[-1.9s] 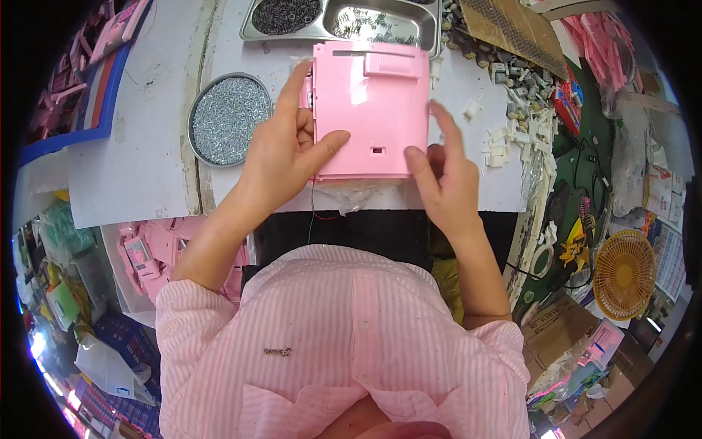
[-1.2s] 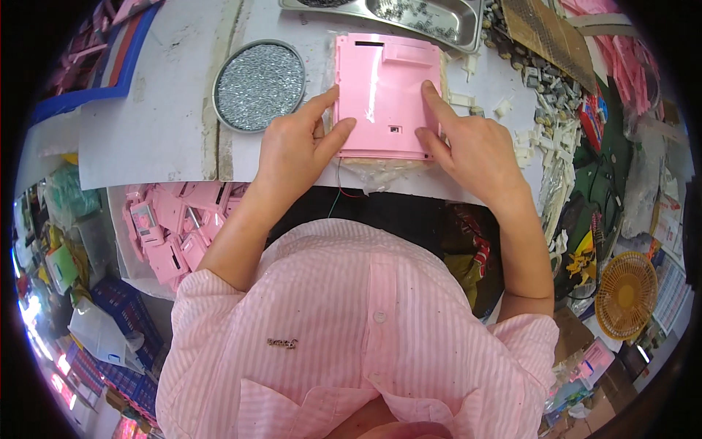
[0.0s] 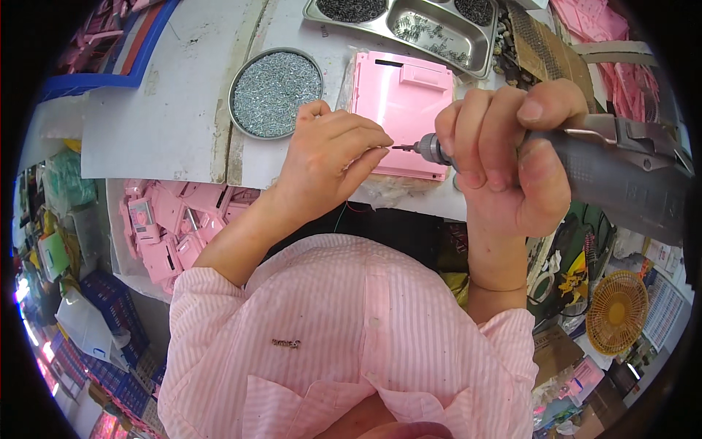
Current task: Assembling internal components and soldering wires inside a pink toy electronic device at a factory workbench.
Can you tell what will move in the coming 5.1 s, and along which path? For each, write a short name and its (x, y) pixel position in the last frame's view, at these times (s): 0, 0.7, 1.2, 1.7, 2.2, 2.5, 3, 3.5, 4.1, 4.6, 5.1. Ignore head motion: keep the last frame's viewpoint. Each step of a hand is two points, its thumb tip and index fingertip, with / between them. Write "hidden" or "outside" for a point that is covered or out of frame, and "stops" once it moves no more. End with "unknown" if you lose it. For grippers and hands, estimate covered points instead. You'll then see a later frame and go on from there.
gray electric screwdriver: (576, 170) (570, 185) (548, 215) (573, 229) (570, 141) (557, 121) (573, 158) (577, 153) (547, 56) (533, 63) (462, 0)
left hand: (381, 151)/(383, 145) (293, 92)/(283, 87) (312, 88)/(291, 93) (429, 189)/(429, 182) (288, 103)/(281, 96) (277, 80)/(267, 87) (407, 157)/(407, 151) (413, 144)/(407, 140) (407, 130)/(396, 126) (389, 124)/(391, 113) (327, 90)/(318, 75)
right hand: (543, 151)/(525, 92) (530, 169)/(535, 138) (488, 183)/(499, 173) (558, 251)/(555, 195) (523, 113)/(531, 103) (489, 95)/(498, 81) (572, 174)/(548, 121) (554, 141)/(546, 107) (491, 35)/(493, 31) (511, 70)/(491, 40) outside

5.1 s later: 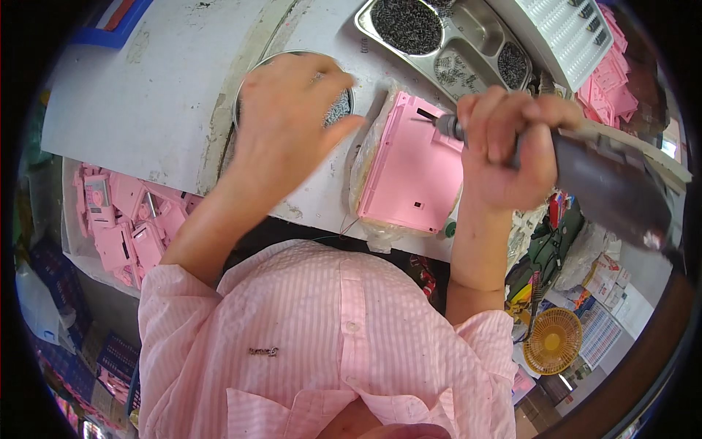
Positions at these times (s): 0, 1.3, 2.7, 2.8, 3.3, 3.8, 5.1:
pink toy casing with back cover: (416, 165) (416, 165) (416, 165) (416, 165) (416, 165) (451, 148) hidden
gray electric screwdriver: (570, 170) (548, 225) (544, 252) (543, 257) (493, 279) (504, 266) (617, 200)
left hand: (356, 122)/(353, 104) (379, 176)/(382, 165) (377, 185)/(374, 178) (378, 187)/(374, 181) (342, 177)/(341, 134) (448, 150)/(456, 126) unknown
right hand: (535, 133)/(533, 106) (545, 235)/(524, 185) (523, 257)/(511, 202) (515, 264)/(506, 209) (426, 276)/(445, 243) (410, 258)/(436, 237) (578, 233)/(616, 222)

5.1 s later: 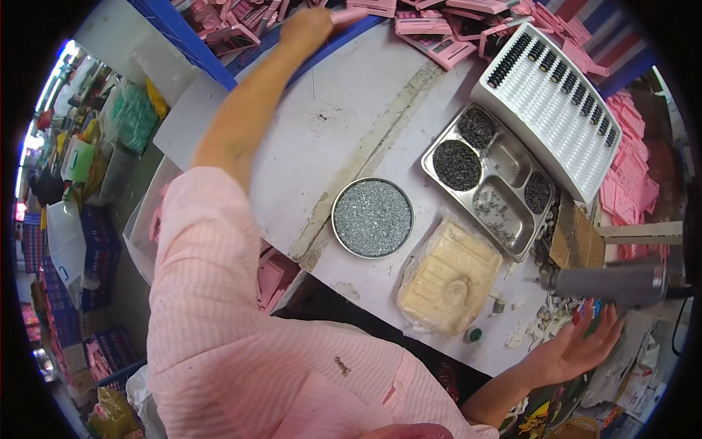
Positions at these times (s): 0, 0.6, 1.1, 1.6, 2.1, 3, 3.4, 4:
open pink toy housing with circuit board and wires: hidden (492, 259) (455, 272) stops
left hand: (330, 18)/(323, 14) (393, 286)/(395, 243) (411, 306)/(419, 300) (429, 333)/(442, 327) (413, 301)/(415, 294) (404, 308)/(412, 300) (401, 311)/(405, 302) (403, 306)/(411, 297)
right hand: (569, 315)/(610, 303) (491, 281)/(482, 259) (476, 278)/(487, 289) (437, 388)/(451, 328) (429, 330)/(440, 310) (539, 273)/(542, 266) (501, 85)/(506, 82) (611, 227)/(613, 220)

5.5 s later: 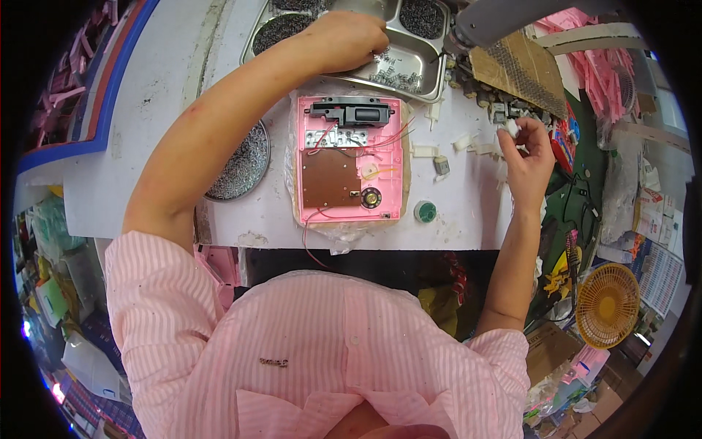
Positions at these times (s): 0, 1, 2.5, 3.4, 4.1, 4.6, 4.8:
white plastic latch: (511, 130) (380, 226) (390, 170) (378, 172) stops
small silver motor: hidden hidden hidden hidden (435, 166) (478, 184) (503, 174)
left hand: (374, 54)/(370, 48) (358, 209)/(364, 216) (357, 200)/(359, 193) (348, 203)/(373, 182) (415, 170)/(421, 151) (462, 180)/(467, 171) (487, 171)/(479, 170)
right hand: (499, 130)/(512, 124) (392, 228)/(397, 215) (410, 180)/(411, 166) (436, 139)/(442, 120) (433, 180)/(441, 164) (470, 193)/(476, 173) (494, 182)/(504, 162)

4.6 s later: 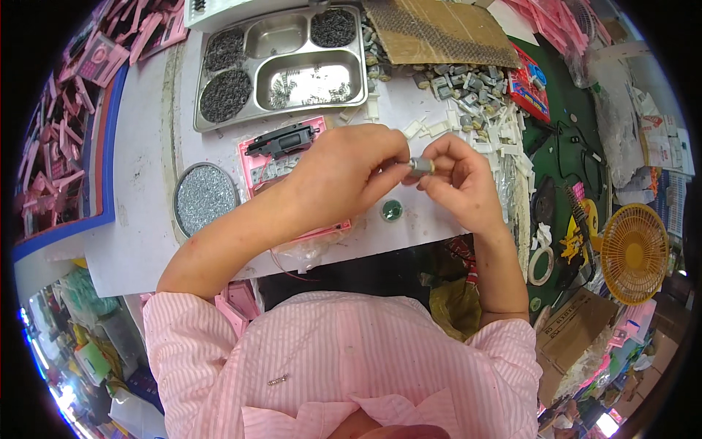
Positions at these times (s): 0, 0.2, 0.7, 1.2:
small silver motor: (422, 166) (451, 146) (484, 148) (458, 171)
left hand: (399, 168)/(400, 157) (430, 149)/(424, 151) (427, 41)/(418, 39) (425, 35)/(417, 31)
right hand: (421, 178)/(421, 155) (443, 158)/(449, 133) (475, 160)/(480, 130) (449, 188)/(451, 153)

